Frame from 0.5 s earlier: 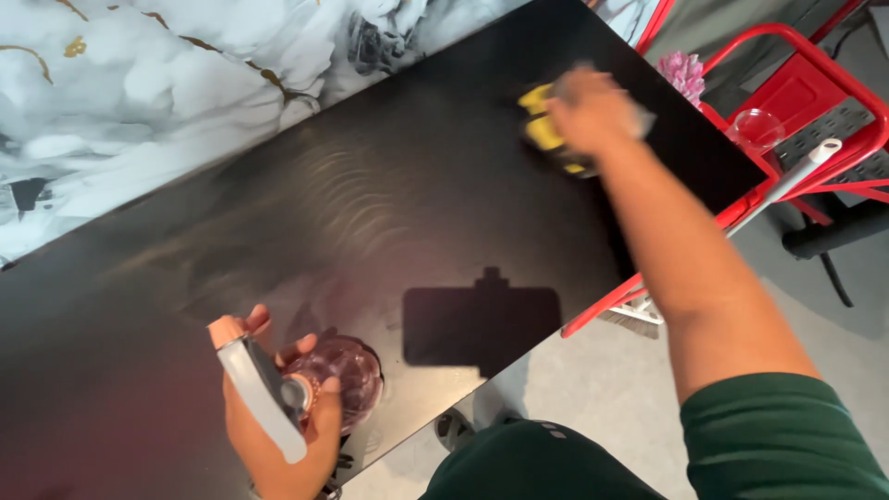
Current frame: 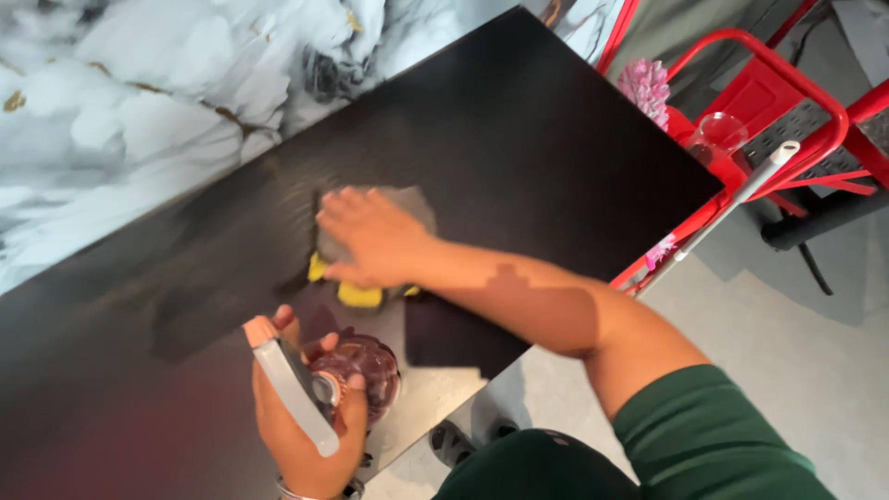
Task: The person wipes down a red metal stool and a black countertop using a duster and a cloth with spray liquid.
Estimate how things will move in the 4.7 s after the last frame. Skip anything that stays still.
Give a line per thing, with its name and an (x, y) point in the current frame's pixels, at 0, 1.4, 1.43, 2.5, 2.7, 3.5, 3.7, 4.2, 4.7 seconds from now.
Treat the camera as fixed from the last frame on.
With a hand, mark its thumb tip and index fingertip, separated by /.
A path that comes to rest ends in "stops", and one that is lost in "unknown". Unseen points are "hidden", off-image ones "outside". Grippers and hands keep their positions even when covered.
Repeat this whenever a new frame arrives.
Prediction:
pink spray bottle with grey trigger head: (333, 385) (376, 355) (375, 352) (355, 409) (376, 415) (396, 382) (409, 384) (483, 328) (491, 331)
grey and yellow cleaning cloth: (369, 250) (559, 97) (574, 106) (509, 290) (640, 203) (673, 205) (657, 212) (606, 260) (557, 83)
left hand: (354, 375)/(268, 325) (403, 360)/(336, 305) (404, 358)/(334, 304) (372, 391)/(287, 354) (386, 395)/(304, 361) (409, 370)/(328, 325) (422, 365)/(342, 325) (496, 318)/(441, 266) (508, 321)/(444, 269)
right hand: (336, 268)/(331, 205) (539, 84)/(574, 53) (552, 93)/(588, 62) (485, 290)/(484, 239) (620, 184)/(643, 149) (683, 191)/(716, 166) (663, 200)/(702, 174) (582, 247)/(589, 203) (539, 60)/(555, 46)

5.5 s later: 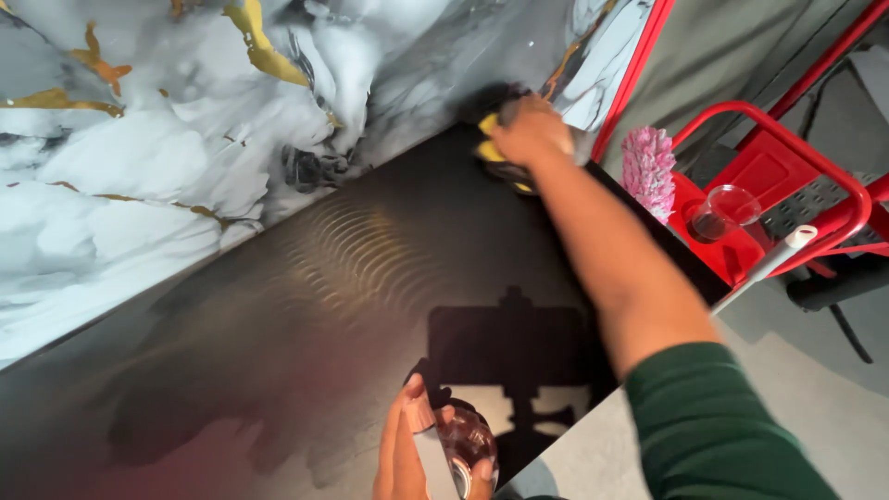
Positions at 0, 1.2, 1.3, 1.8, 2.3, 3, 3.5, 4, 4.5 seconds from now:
pink spray bottle with grey trigger head: (454, 456) (438, 442) (441, 447) (434, 475) outside outside outside outside outside
grey and yellow cleaning cloth: (518, 144) (658, 259) (673, 281) (623, 345) (468, 479) (493, 477) outside (439, 373) (332, 489)
left hand: (467, 422)/(402, 371) (466, 435)/(398, 375) (466, 432)/(402, 374) (459, 458)/(398, 402) outside outside outside outside outside
right hand: (490, 130)/(523, 97) (636, 232)/(669, 229) (663, 256)/(691, 253) (615, 339)/(669, 320) (442, 486)/(458, 444) (484, 479)/(494, 441) outside (379, 343)/(438, 308) (302, 466)/(307, 412)

